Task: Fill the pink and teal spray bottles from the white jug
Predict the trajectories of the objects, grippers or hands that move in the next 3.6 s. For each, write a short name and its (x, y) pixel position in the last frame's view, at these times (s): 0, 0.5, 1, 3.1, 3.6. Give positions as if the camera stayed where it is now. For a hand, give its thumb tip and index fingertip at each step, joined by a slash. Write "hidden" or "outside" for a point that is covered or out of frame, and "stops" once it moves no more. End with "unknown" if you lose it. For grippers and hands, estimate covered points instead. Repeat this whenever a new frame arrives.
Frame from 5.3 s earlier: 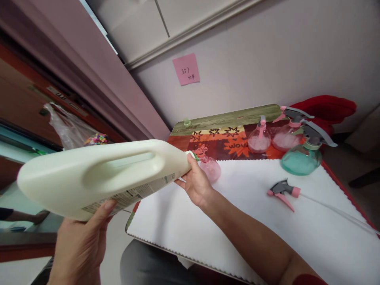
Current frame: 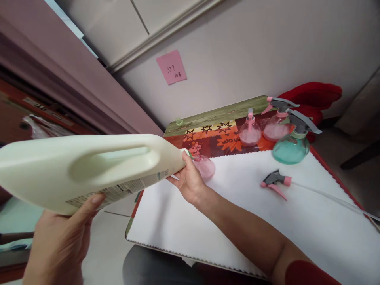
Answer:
white detergent jug: (90, 172) (91, 168) (96, 161) (104, 182) (167, 183)
right hand: (183, 152)/(174, 153) (185, 151)/(175, 153) (188, 150)/(177, 149) (177, 152)/(176, 144) (149, 190)/(163, 161)

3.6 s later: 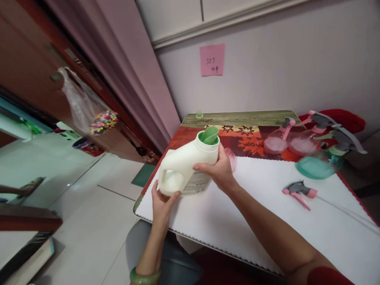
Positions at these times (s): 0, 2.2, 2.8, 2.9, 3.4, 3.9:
white detergent jug: (188, 167) (159, 164) stops
pink spray bottle: (231, 161) (227, 159) (218, 187) (219, 186) (215, 185) (220, 191)
pink and grey spray head with tube: (299, 190) outside outside (339, 171) (318, 164) (247, 169)
left hand: (178, 189)/(159, 177) (239, 166)/(219, 153) (215, 193)/(215, 177) (211, 190)/(215, 180) (198, 182)/(214, 179) (204, 184)/(224, 183)
right hand: (191, 166)/(204, 143) outside (327, 156)/(326, 139) (292, 161)/(296, 145) (275, 161)/(278, 153) (228, 174)/(233, 169)

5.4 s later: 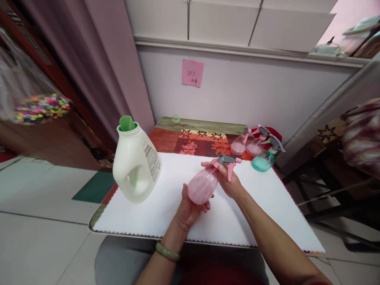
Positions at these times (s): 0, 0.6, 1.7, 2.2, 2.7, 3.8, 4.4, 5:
left hand: (184, 182)/(208, 187) (212, 198)/(190, 178) (184, 187)/(202, 181) (205, 200)/(192, 177) (196, 186)/(201, 182) (206, 200)/(194, 177) (204, 199)/(195, 178) (192, 186)/(197, 178)
right hand: (217, 163)/(211, 165) (213, 162)/(208, 165) (210, 167)/(206, 169) (214, 165)/(210, 168) (215, 167)/(210, 168) (215, 169)/(208, 170) (217, 168)/(211, 169) (206, 170)/(205, 165)

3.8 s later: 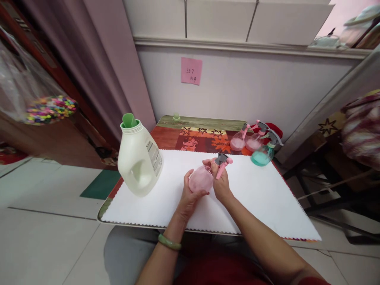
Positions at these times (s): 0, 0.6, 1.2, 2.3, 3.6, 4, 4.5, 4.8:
pink spray bottle: (201, 180) (201, 179) (199, 179) (246, 149) stops
pink and grey spray head with tube: (221, 161) (225, 161) (219, 156) (255, 137) stops
left hand: (206, 192)/(194, 171) (203, 190)/(195, 172) (192, 179)/(197, 172) (198, 176)/(201, 174) (210, 187)/(207, 180) (213, 189)/(209, 180) (198, 182)/(191, 170) (197, 183)/(191, 170)
right hand: (213, 162)/(207, 164) (215, 161)/(210, 162) (205, 164)/(204, 159) (239, 152)/(253, 145) (240, 160)/(240, 162) (236, 162)/(237, 170) (236, 161)/(237, 171) (233, 166)/(237, 173)

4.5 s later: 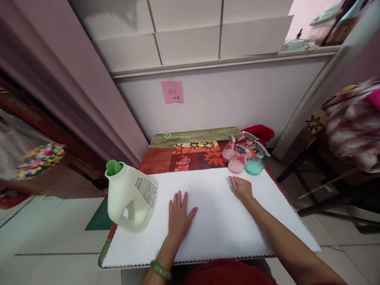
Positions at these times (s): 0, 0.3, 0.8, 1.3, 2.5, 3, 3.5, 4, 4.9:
white detergent jug: (131, 197) (131, 197) (131, 197) (131, 197) (154, 184) (178, 171) stops
pink spray bottle: (236, 165) (236, 165) (236, 165) (236, 165) (236, 165) (236, 165) (239, 164) (235, 165) (209, 223)
pink and grey spray head with tube: (242, 150) (242, 150) (242, 150) (242, 150) (242, 150) (242, 150) (242, 150) (239, 154) (190, 190)
left hand: (195, 207)/(188, 194) (195, 208)/(188, 194) (196, 194)/(193, 181) (204, 169)/(194, 146) (167, 194)/(168, 190) (201, 166)/(192, 164) (209, 184)/(198, 176) (218, 212)/(218, 210) (196, 197)/(199, 202)
right hand: (231, 178)/(234, 186) (228, 182)/(234, 189) (219, 183)/(219, 181) (220, 165)/(215, 140) (224, 200)/(227, 203) (224, 200)/(225, 202) (235, 169)/(248, 159) (229, 168)/(238, 159) (219, 194)/(192, 220)

